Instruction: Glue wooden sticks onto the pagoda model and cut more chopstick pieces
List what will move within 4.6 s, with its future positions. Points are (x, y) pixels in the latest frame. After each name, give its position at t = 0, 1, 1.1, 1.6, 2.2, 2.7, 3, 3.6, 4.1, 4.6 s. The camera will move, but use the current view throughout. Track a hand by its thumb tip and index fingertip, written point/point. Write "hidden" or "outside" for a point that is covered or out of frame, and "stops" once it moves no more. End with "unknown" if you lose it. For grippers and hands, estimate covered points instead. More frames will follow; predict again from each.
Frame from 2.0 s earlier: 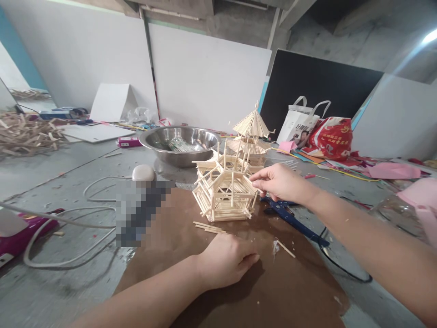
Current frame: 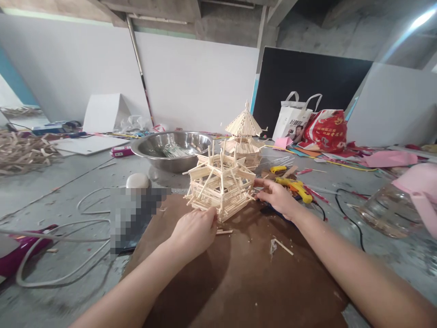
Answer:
yellow hot glue gun: (295, 187) (295, 187) (295, 187) (295, 187) (295, 187) (295, 187) (291, 184) (296, 178) (299, 174) (301, 173)
short wooden stick: hidden hidden hidden hidden (269, 201) (251, 232) (250, 234) stops
right hand: (256, 195)/(250, 182) (275, 193)/(274, 194) (273, 189)/(270, 190) (262, 190)/(259, 190) (270, 202)/(269, 201) (254, 232)/(250, 226) (295, 187)/(296, 186) (305, 185)/(304, 188) (300, 183)/(299, 184) (297, 184)/(293, 184)

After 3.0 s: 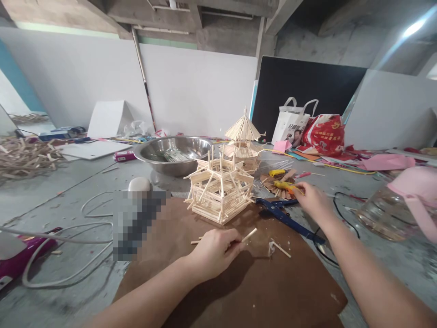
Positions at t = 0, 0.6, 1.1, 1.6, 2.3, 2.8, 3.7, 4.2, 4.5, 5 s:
yellow hot glue gun: (289, 187) (294, 181) (296, 177) (296, 177) (282, 175) (270, 172) stops
right hand: (293, 190)/(294, 189) (303, 188)/(302, 191) (297, 187)/(297, 187) (294, 187)/(290, 187) (278, 189)/(275, 187) (267, 178)/(269, 183) (263, 179)/(268, 184) (262, 178)/(269, 185) (265, 179)/(271, 186) (266, 179)/(273, 186)

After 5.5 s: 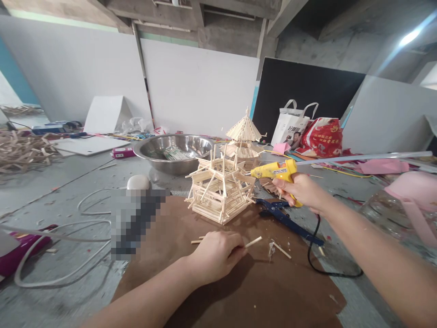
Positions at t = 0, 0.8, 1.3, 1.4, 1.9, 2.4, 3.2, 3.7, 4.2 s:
yellow hot glue gun: (278, 173) (284, 173) (287, 174) (289, 174) (291, 175) (280, 170) (276, 169) (283, 170) (288, 180)
right hand: (272, 181)/(280, 189) (279, 183)/(286, 191) (282, 183)/(288, 190) (283, 184)/(289, 191) (285, 185)/(292, 192) (276, 179)/(283, 185) (271, 179)/(281, 185) (278, 179)/(285, 184) (285, 179)/(286, 187)

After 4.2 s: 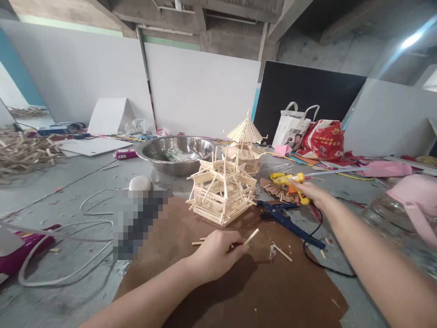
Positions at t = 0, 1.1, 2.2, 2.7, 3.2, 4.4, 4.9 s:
yellow hot glue gun: (290, 182) (269, 178) stops
short wooden stick: (251, 238) (253, 209) (252, 177) stops
left hand: (246, 246)/(243, 256) (243, 236)/(243, 244) (238, 239)/(242, 240) stops
right hand: (287, 181)/(287, 189) (264, 206)/(263, 209) (257, 177)/(255, 179) (257, 177)/(254, 180) (258, 179)/(253, 180) (259, 179)/(253, 180) (267, 172)/(261, 171)

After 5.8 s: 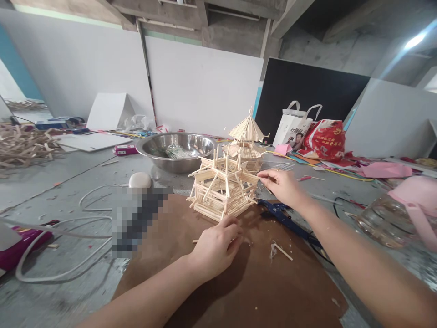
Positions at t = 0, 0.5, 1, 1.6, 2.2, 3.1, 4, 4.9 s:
left hand: (238, 238)/(242, 239) (239, 238)/(242, 239) (239, 237)/(242, 239) (239, 237)/(242, 239) (239, 238)/(242, 239) (229, 226)/(229, 227) (196, 205)/(197, 199) (240, 240)/(241, 244)
right hand: (262, 179)/(257, 177) (262, 179)/(255, 177) (262, 179)/(254, 178) (262, 179)/(255, 178) (265, 172)/(260, 175) (263, 158)/(244, 171) (265, 184)/(246, 189) (268, 190)/(265, 191)

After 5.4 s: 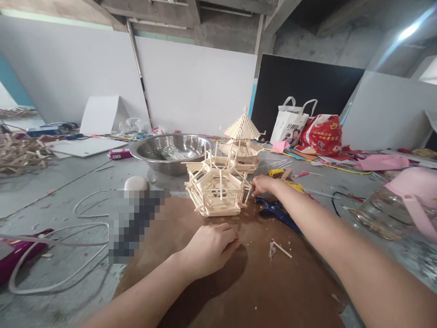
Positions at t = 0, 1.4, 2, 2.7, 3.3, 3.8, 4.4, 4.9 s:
yellow hot glue gun: (295, 186) (295, 186) (293, 181) (297, 171) (295, 168) (289, 185) (260, 177) (258, 177)
right hand: (255, 198)/(255, 194) (278, 191)/(275, 193) (304, 187)/(302, 193) (294, 187)/(298, 184) (291, 188)/(289, 184) (279, 198)/(275, 193) (255, 189)/(260, 196) (253, 190)/(253, 187)

